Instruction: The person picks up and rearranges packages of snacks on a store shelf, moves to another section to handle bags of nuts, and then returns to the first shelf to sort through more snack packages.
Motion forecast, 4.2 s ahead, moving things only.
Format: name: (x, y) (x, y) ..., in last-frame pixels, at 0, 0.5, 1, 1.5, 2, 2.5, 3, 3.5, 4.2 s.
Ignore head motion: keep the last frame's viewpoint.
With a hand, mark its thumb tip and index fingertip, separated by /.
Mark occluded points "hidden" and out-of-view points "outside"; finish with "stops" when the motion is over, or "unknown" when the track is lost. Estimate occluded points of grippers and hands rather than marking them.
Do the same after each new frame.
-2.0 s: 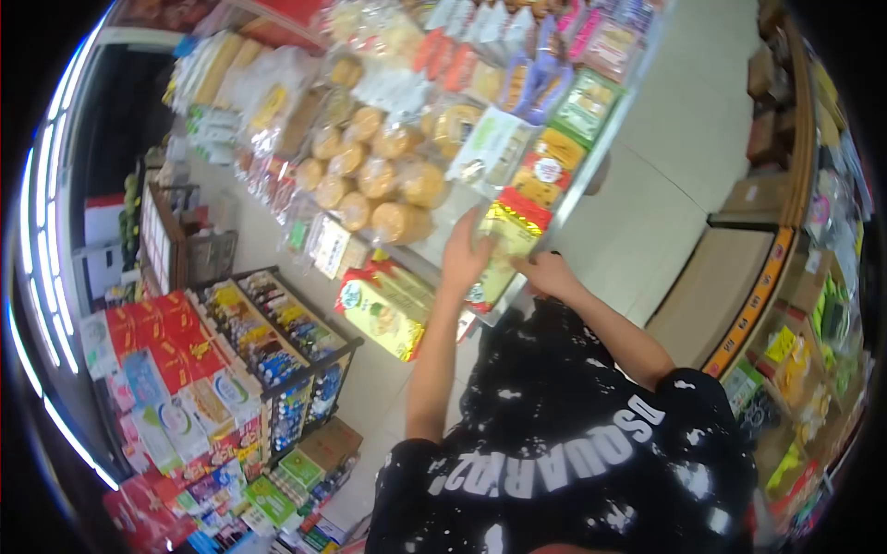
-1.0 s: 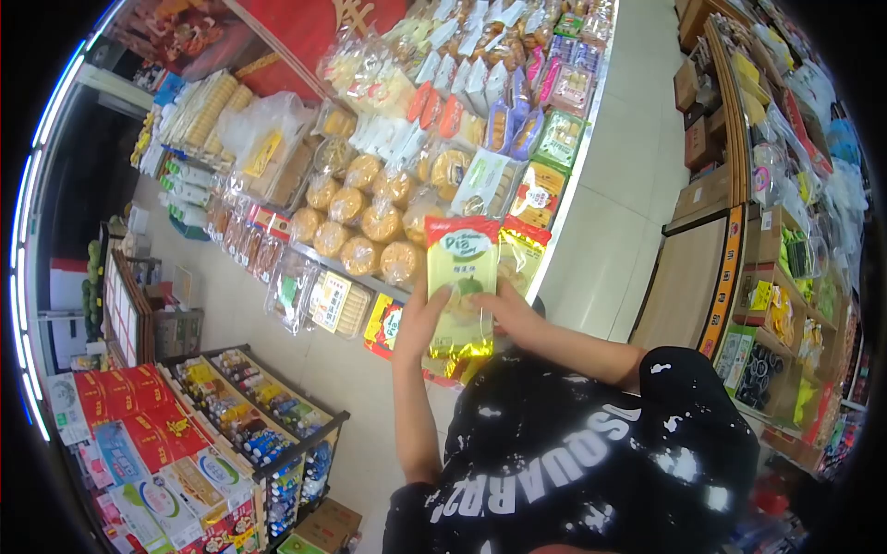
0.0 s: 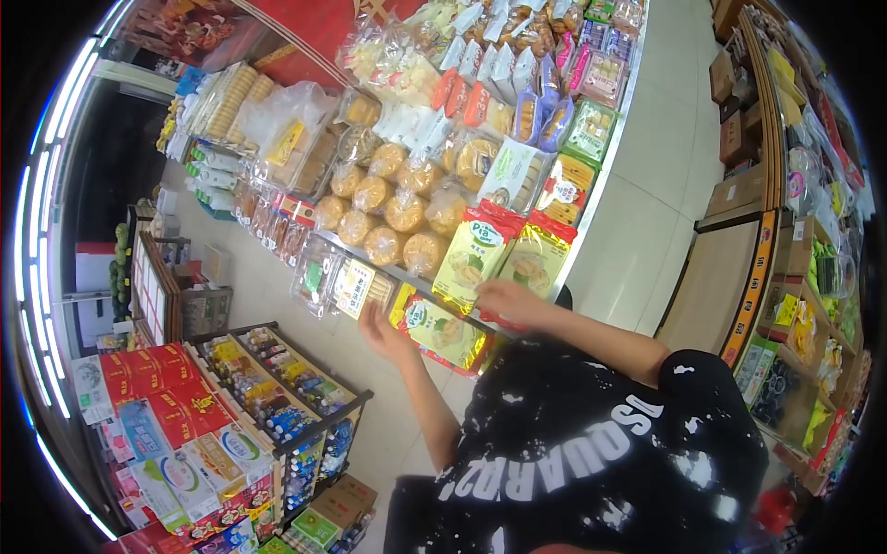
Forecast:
yellow-green Pia cake pack with red top: (442, 330) (442, 341) (531, 281) (538, 258) (526, 277) stops
left hand: (386, 311)/(376, 302) (436, 354)/(435, 344) (498, 282)/(495, 267) (445, 307)/(435, 295) (441, 289)/(446, 287) (447, 291)/(455, 285) (441, 299)/(444, 291) (453, 295)/(460, 288) (475, 306)/(482, 289)
right hand: (483, 301)/(479, 293) (445, 349)/(449, 331) (542, 303)/(547, 299) (558, 259)/(560, 262) (478, 240)/(489, 224) (491, 235)/(496, 217) (482, 234)/(495, 223) (488, 228)/(495, 217) (537, 227)/(531, 206)

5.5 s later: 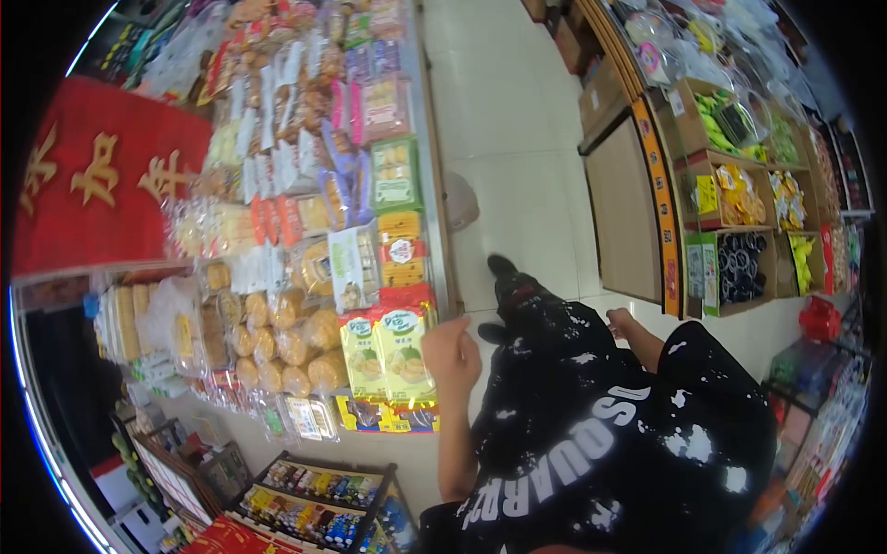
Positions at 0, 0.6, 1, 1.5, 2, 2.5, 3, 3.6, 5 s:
left hand: (462, 335)/(464, 322) (487, 301)/(488, 303) (504, 196)/(506, 201) (484, 66)/(487, 72) (542, 60)/(548, 64) (483, 3)/(487, 7) outside outside outside
right hand: (608, 316)/(609, 323) (585, 165)/(582, 171) (595, 152)/(594, 155) (589, 40)/(590, 47) outside outside outside outside outside

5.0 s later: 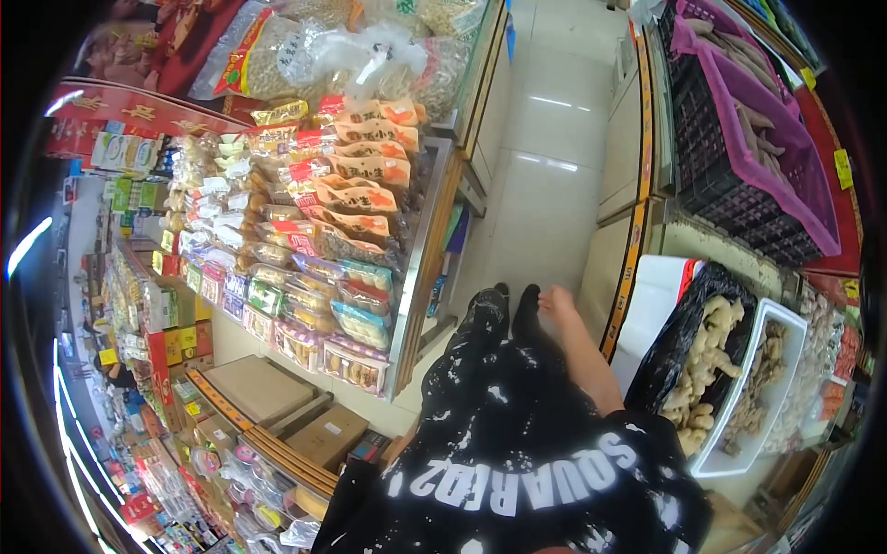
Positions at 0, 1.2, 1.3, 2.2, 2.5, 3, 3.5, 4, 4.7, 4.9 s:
left hand: (429, 374)/(430, 371) (443, 264)/(451, 263) (448, 264)/(455, 262) (406, 194)/(406, 209) (382, 186)/(395, 213) (381, 196)/(392, 211) (391, 189)/(403, 209) (405, 200)/(409, 208) (379, 185)/(390, 200) (380, 189)/(392, 204)
right hand: (553, 287)/(547, 290) (429, 139)/(427, 136) (417, 132)/(415, 131) (418, 102)/(427, 104) (420, 106)/(428, 106) (424, 117)/(423, 117) (417, 110)/(420, 115) stops

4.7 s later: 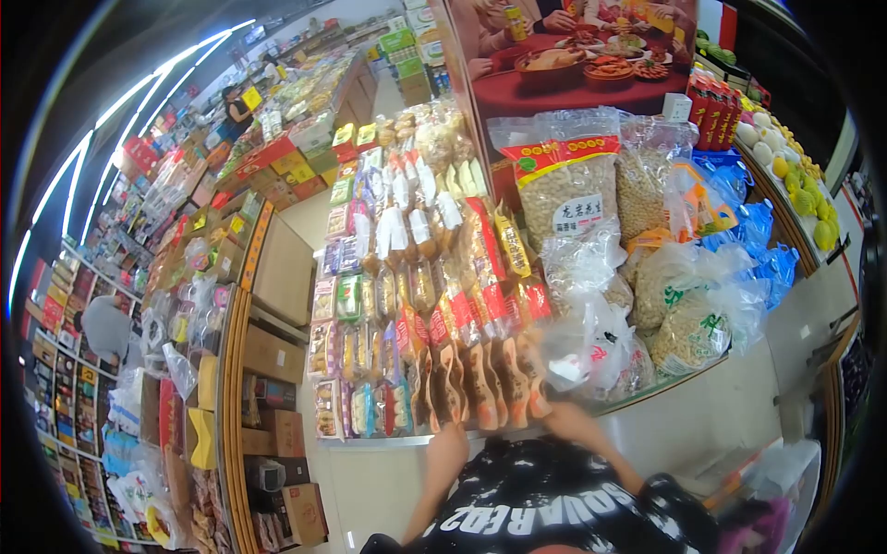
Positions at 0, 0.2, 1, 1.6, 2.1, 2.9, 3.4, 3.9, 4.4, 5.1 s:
left hand: (462, 426)/(455, 435) (460, 424)/(455, 434) (469, 427)/(459, 428) (472, 431)/(457, 398) (462, 421)/(448, 395) stops

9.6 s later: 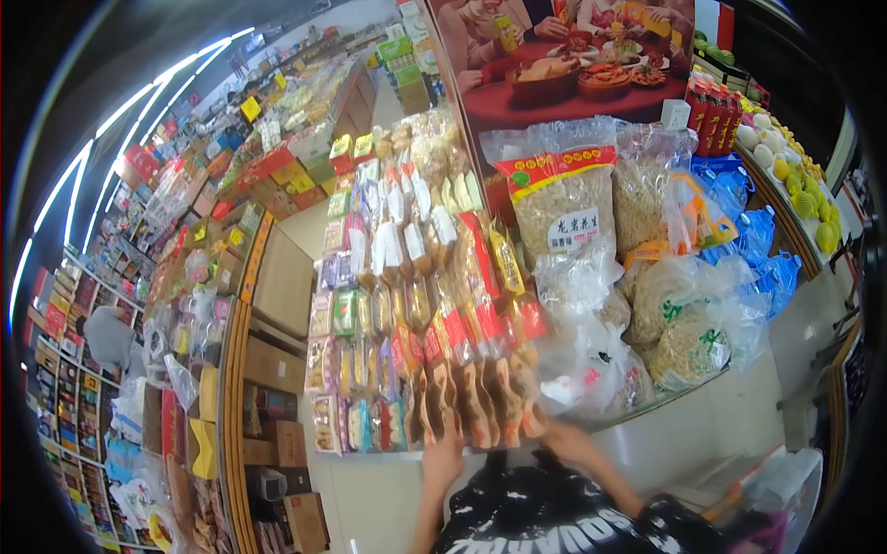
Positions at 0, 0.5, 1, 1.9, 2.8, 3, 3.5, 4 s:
left hand: (461, 443)/(447, 410) (454, 450)/(444, 417) (405, 468)/(405, 439) (302, 515)/(302, 512) (248, 346)/(252, 343) (266, 340)/(269, 345) (272, 294)/(273, 294) (302, 234)/(312, 240)
right hand: (543, 433)/(542, 433) (546, 433)/(543, 438) (495, 468)/(503, 470) (259, 442)/(266, 442) (315, 395)/(317, 397) (316, 367)/(317, 368) (305, 293)/(306, 294) (317, 269)/(327, 275)

